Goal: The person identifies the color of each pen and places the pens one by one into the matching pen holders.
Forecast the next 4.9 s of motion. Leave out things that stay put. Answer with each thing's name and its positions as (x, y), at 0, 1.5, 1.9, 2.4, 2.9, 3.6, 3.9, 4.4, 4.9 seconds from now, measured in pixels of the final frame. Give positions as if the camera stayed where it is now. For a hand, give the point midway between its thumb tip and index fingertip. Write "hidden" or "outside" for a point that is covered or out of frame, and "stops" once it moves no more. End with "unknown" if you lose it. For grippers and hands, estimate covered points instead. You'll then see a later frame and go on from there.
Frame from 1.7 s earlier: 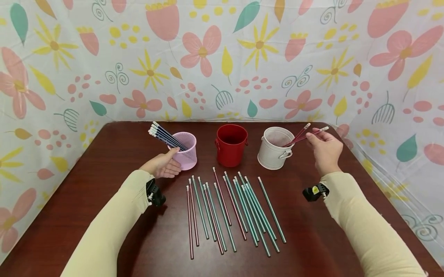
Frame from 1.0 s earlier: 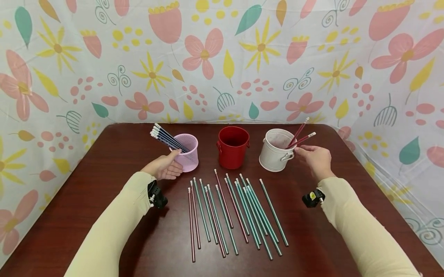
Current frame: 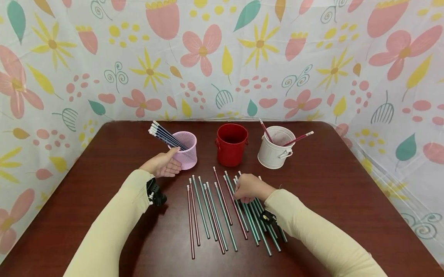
dark red pencil: (235, 208) (230, 193) (229, 180) (228, 165) (235, 149) (262, 123) (277, 118) (301, 116) (308, 127)
right hand: (244, 199) (232, 187) (231, 166) (233, 155) (242, 138) (269, 115) (286, 105) (312, 103) (325, 113)

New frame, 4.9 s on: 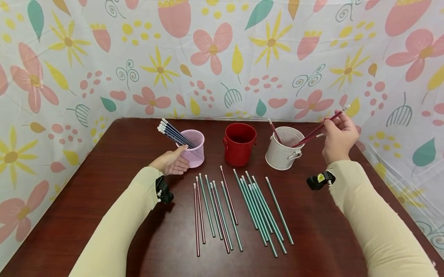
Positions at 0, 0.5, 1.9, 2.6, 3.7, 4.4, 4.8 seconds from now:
dark red pencil: (318, 129) (314, 134) (303, 142) stops
right hand: (337, 115) (330, 125) (318, 134) (307, 157) (238, 192) (236, 196) (235, 195)

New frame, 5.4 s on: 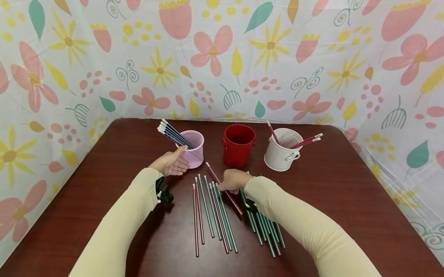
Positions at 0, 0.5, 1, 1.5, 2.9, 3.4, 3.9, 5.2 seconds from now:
dark red pencil: (224, 189) (221, 174) (231, 150) (257, 118) (296, 131) (295, 140) (299, 143) (303, 138)
right hand: (231, 188) (228, 177) (238, 153) (262, 117) (304, 126) (302, 130) (308, 134) (268, 172)

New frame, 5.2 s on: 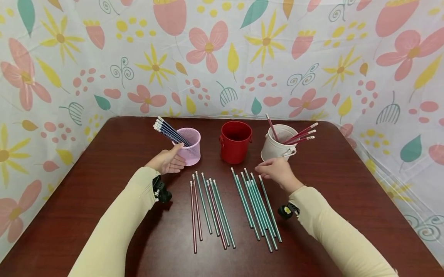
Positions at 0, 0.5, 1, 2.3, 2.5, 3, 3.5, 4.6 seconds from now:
dark red pencil: (216, 215) (216, 215) (216, 215) (216, 191) (213, 182) (211, 161) (227, 138) (322, 110)
right hand: (265, 169) (232, 194) (222, 199) (221, 183) (216, 172) (216, 149) (231, 126) (329, 98)

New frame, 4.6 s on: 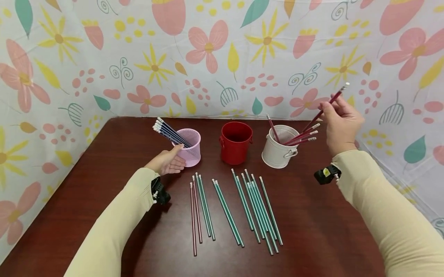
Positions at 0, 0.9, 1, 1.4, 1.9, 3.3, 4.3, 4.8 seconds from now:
dark red pencil: (323, 110) (312, 134) (311, 136) (307, 137) (296, 139) stops
dark red pencil: (197, 209) (197, 209) (197, 209) (197, 209) (197, 209) (197, 209) (197, 208) (199, 198)
right hand: (331, 98) (324, 129) (324, 129) (322, 131) (321, 134) (209, 177) (206, 206) (208, 200)

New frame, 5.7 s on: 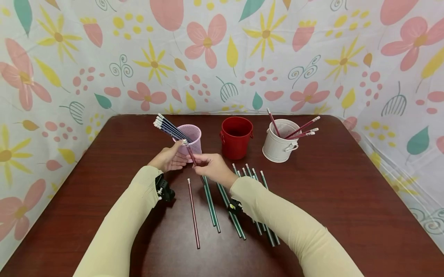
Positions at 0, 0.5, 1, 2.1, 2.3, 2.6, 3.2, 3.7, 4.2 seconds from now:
dark red pencil: (195, 164) (223, 139) (257, 129) (324, 89) (329, 98) (333, 111) (320, 123) (314, 125) (306, 128)
right hand: (198, 162) (227, 146) (259, 134) (326, 85) (332, 89) (339, 101) (327, 116) (321, 119) (314, 124)

